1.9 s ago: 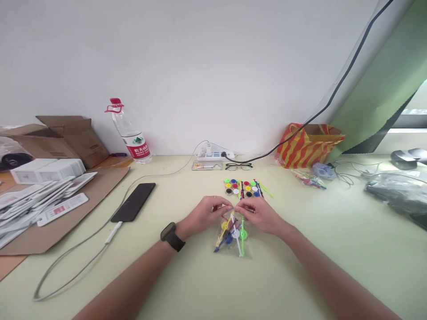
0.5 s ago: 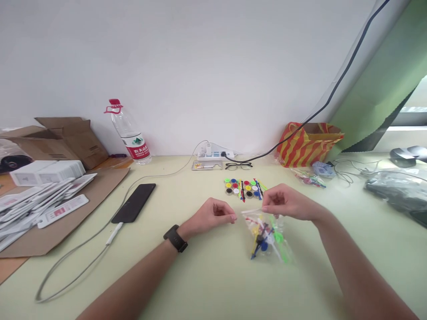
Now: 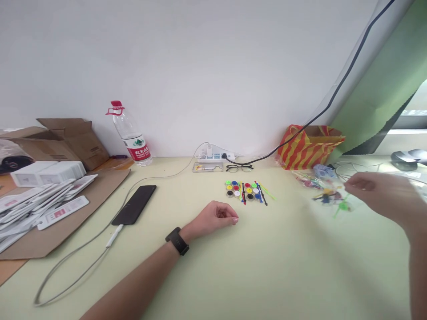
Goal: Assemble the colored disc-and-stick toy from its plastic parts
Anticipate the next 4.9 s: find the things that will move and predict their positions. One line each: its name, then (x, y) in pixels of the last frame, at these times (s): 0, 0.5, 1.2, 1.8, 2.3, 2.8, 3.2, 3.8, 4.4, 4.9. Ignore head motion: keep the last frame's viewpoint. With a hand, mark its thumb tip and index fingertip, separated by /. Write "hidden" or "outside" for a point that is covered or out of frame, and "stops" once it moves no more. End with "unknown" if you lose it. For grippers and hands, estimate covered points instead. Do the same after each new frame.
clear bag of toy parts: (332, 197) (339, 210) stops
red disc: (248, 185) (248, 185) hidden hidden (230, 230) (230, 238) stops
green disc: (254, 185) (254, 185) hidden hidden (237, 226) (245, 236) stops
yellow disc: (249, 190) (249, 190) (250, 204) (252, 220) (237, 235) (240, 242) stops
white disc: (256, 190) (256, 190) hidden hidden (246, 230) (253, 229) (256, 222) (259, 224) stops
blue disc: (258, 196) (258, 196) hidden hidden (257, 239) (271, 235) (272, 237) stops
black disc: (250, 196) (250, 196) hidden hidden (247, 240) (262, 234) (271, 226) (277, 229) (280, 222) (280, 222)
red arrow stick: hidden hidden hidden hidden hidden hidden (248, 222) (244, 218) (240, 216) (240, 216)
green arrow stick: (268, 192) (268, 192) hidden hidden hidden (243, 222) (243, 219) (246, 230) (234, 220) (227, 219)
yellow arrow stick: hidden hidden hidden hidden hidden hidden (243, 218) (240, 214) (233, 216) (221, 209)
blue arrow stick: (259, 189) (259, 189) hidden hidden hidden (265, 228) (261, 223) (266, 222) (263, 226) (270, 225)
black arrow stick: (263, 195) (263, 195) hidden hidden hidden (264, 227) (264, 221) (262, 218) (256, 221) (261, 219)
left hand: (240, 221)/(237, 222) (240, 221)/(237, 222) (240, 220)/(237, 221) (230, 201)/(229, 203) (234, 213)/(235, 212) (236, 223)/(237, 226) (236, 225)/(239, 218) (231, 223)/(242, 218) (225, 220)/(227, 218) (212, 211)/(218, 209)
right hand: (337, 182)/(348, 190) (308, 203)/(313, 209) (250, 193)/(245, 182) (256, 226)/(246, 212) (245, 245)/(233, 218) (264, 237)/(249, 230) (261, 228)/(249, 220) (265, 222)/(254, 220) (266, 222)/(261, 224) (268, 221)/(263, 220)

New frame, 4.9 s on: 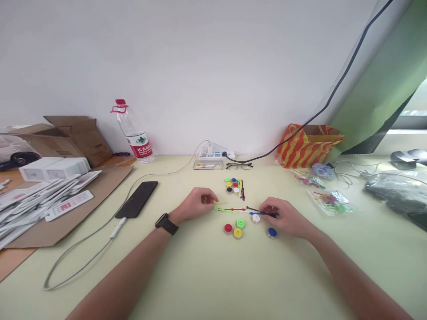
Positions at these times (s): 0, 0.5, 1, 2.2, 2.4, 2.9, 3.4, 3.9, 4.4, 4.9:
red disc: (228, 228) (228, 228) (228, 228) (228, 228) (228, 228) (228, 228) (223, 226) (237, 222) (237, 222) (237, 218)
yellow disc: (238, 233) (238, 233) (238, 233) (238, 233) (238, 233) (241, 232) (257, 210) stops
white disc: (256, 218) (256, 218) (256, 218) (255, 217) (258, 214) (263, 209) (269, 205) stops
blue disc: (272, 232) (272, 232) (272, 232) (269, 217) (269, 217) (269, 217) (269, 217) hidden hidden hidden
red arrow stick: (235, 210) (235, 210) (235, 200) (230, 208) (228, 208) (229, 206) (225, 197) (234, 213) stops
green arrow stick: (225, 211) (221, 208) (202, 194) stops
yellow arrow stick: (220, 203) hidden hidden (209, 193) stops
blue arrow stick: (264, 213) (260, 203) (271, 196) stops
black arrow stick: (256, 210) (258, 201) (258, 202) (261, 194) stops
white arrow stick: (254, 212) (254, 203) (254, 202) hidden hidden hidden hidden hidden hidden hidden
left hand: (211, 206)/(217, 204) (218, 211)/(218, 213) (226, 211)/(232, 207) (230, 215)/(239, 208) (225, 209)/(227, 211) (223, 207)/(224, 210) (225, 199)/(225, 202) (239, 216)/(241, 218) (240, 222)/(241, 219) (239, 219)/(241, 217)
right hand: (265, 216)/(260, 215) (266, 206)/(262, 208) (265, 206)/(260, 204) (259, 220)/(256, 212) (258, 217)/(255, 216) (244, 237)/(239, 235) (236, 242)/(223, 236) (245, 211)/(241, 210) (244, 214)/(242, 217) (240, 211)/(240, 212)

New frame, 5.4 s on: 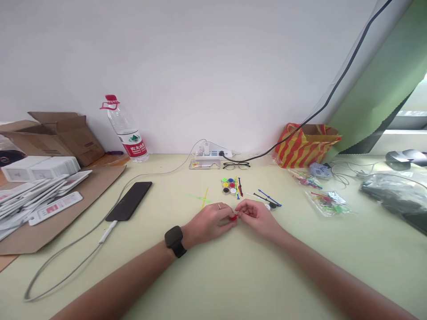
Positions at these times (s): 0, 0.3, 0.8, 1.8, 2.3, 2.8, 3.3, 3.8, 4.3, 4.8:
left hand: (236, 223)/(237, 223) (233, 224)/(234, 225) (233, 227)/(232, 228) (219, 202)/(220, 204) (219, 204)/(221, 206) (220, 205)/(221, 208) (224, 212)/(226, 213) (217, 202)/(218, 205) (197, 199)/(202, 199) (198, 201)/(207, 195)
right hand: (237, 214)/(236, 213) (235, 215)/(234, 214) (237, 218)/(236, 216) (255, 200)/(253, 207) (250, 202)/(251, 208) (248, 204)/(248, 210) (247, 208)/(247, 213) (250, 206)/(249, 210) (271, 191)/(270, 193) (267, 197)/(266, 198)

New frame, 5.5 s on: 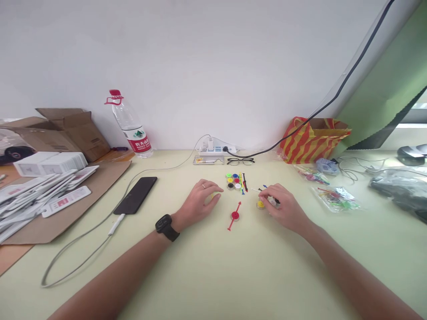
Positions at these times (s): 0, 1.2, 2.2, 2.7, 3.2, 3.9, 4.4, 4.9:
green disc: (264, 199) (264, 199) (264, 199) (264, 199) (264, 199) (267, 197) (268, 189) (254, 200)
green arrow stick: hidden (207, 192) (209, 192) (209, 192) (208, 188) (214, 188) (226, 190) (246, 214)
left hand: (219, 196)/(225, 193) (235, 219)/(239, 222) (223, 198)/(226, 190) (204, 195)/(210, 190) (209, 188)/(214, 187) (216, 187)/(217, 185) (227, 196)/(227, 194) (242, 215)/(246, 215)
right hand: (264, 198)/(261, 201) (243, 218)/(238, 218) (265, 197)/(249, 207) (266, 190)/(259, 201) (267, 191)/(267, 196) (267, 200)/(264, 198) (266, 191)/(266, 189) (256, 198)/(252, 198)

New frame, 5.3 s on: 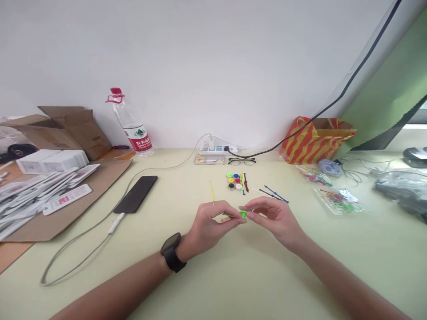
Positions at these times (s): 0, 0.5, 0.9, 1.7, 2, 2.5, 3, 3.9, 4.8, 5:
green disc: (244, 214) (243, 215) (243, 210) (230, 200) (235, 206) (229, 202) (230, 202) (227, 194) (226, 192) (228, 197)
green arrow stick: (243, 214) (243, 215) (243, 210) (245, 196) (239, 205) (231, 209) (230, 210) (227, 196) (227, 193) (228, 200)
left hand: (245, 222)/(243, 223) (244, 222)/(246, 206) (245, 217)/(245, 207) (229, 194)/(236, 197) (235, 208)/(241, 202) (230, 203)/(230, 198) (231, 203)/(232, 198) (227, 195)/(227, 193) (225, 193)/(228, 191) (229, 196)/(231, 195)
right hand: (248, 214)/(244, 209) (249, 217)/(245, 211) (249, 217)/(243, 207) (246, 199)/(243, 194) (247, 199)/(244, 199) (253, 205)/(246, 193) (256, 206)/(258, 188) (257, 199)/(247, 203) (255, 198)/(251, 188) (255, 205)/(256, 182)

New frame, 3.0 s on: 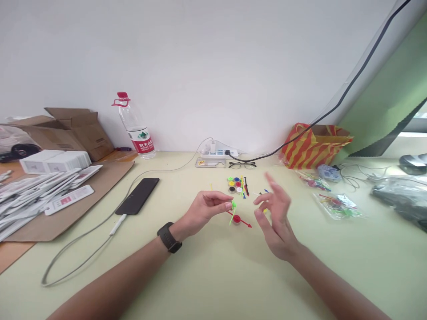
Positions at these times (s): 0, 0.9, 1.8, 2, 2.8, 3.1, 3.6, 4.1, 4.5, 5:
red disc: (236, 219) (236, 219) (236, 219) (236, 219) (236, 219) (236, 219) (236, 219) (236, 219) (232, 226) (235, 231)
green disc: (233, 205) (229, 197) (228, 196) (231, 200) (228, 197) (228, 198) (229, 201) (226, 198) (221, 191) (223, 194)
red arrow stick: (239, 220) (239, 220) (239, 220) (239, 220) (239, 220) (239, 220) (239, 220) (239, 220) (231, 229) (235, 229)
green arrow stick: (232, 212) (229, 199) (228, 196) (230, 203) (228, 197) (228, 198) (229, 201) (226, 201) (218, 189) (225, 195)
left hand: (233, 206)/(234, 201) (229, 199)/(229, 196) (227, 196)/(230, 194) (231, 199)/(233, 198) (228, 195)/(229, 195) (228, 196)/(229, 196) (230, 199)/(231, 198) (227, 196)/(229, 195) (220, 188)/(224, 186) (223, 193)/(226, 190)
right hand: (258, 209)/(259, 192) (258, 203)/(249, 206) (257, 201)/(252, 192) (256, 208)/(258, 186) (260, 201)/(253, 204) (258, 201)/(252, 207) (258, 201)/(252, 210) (258, 201)/(253, 212) (238, 230)/(233, 224) (238, 235)/(237, 238)

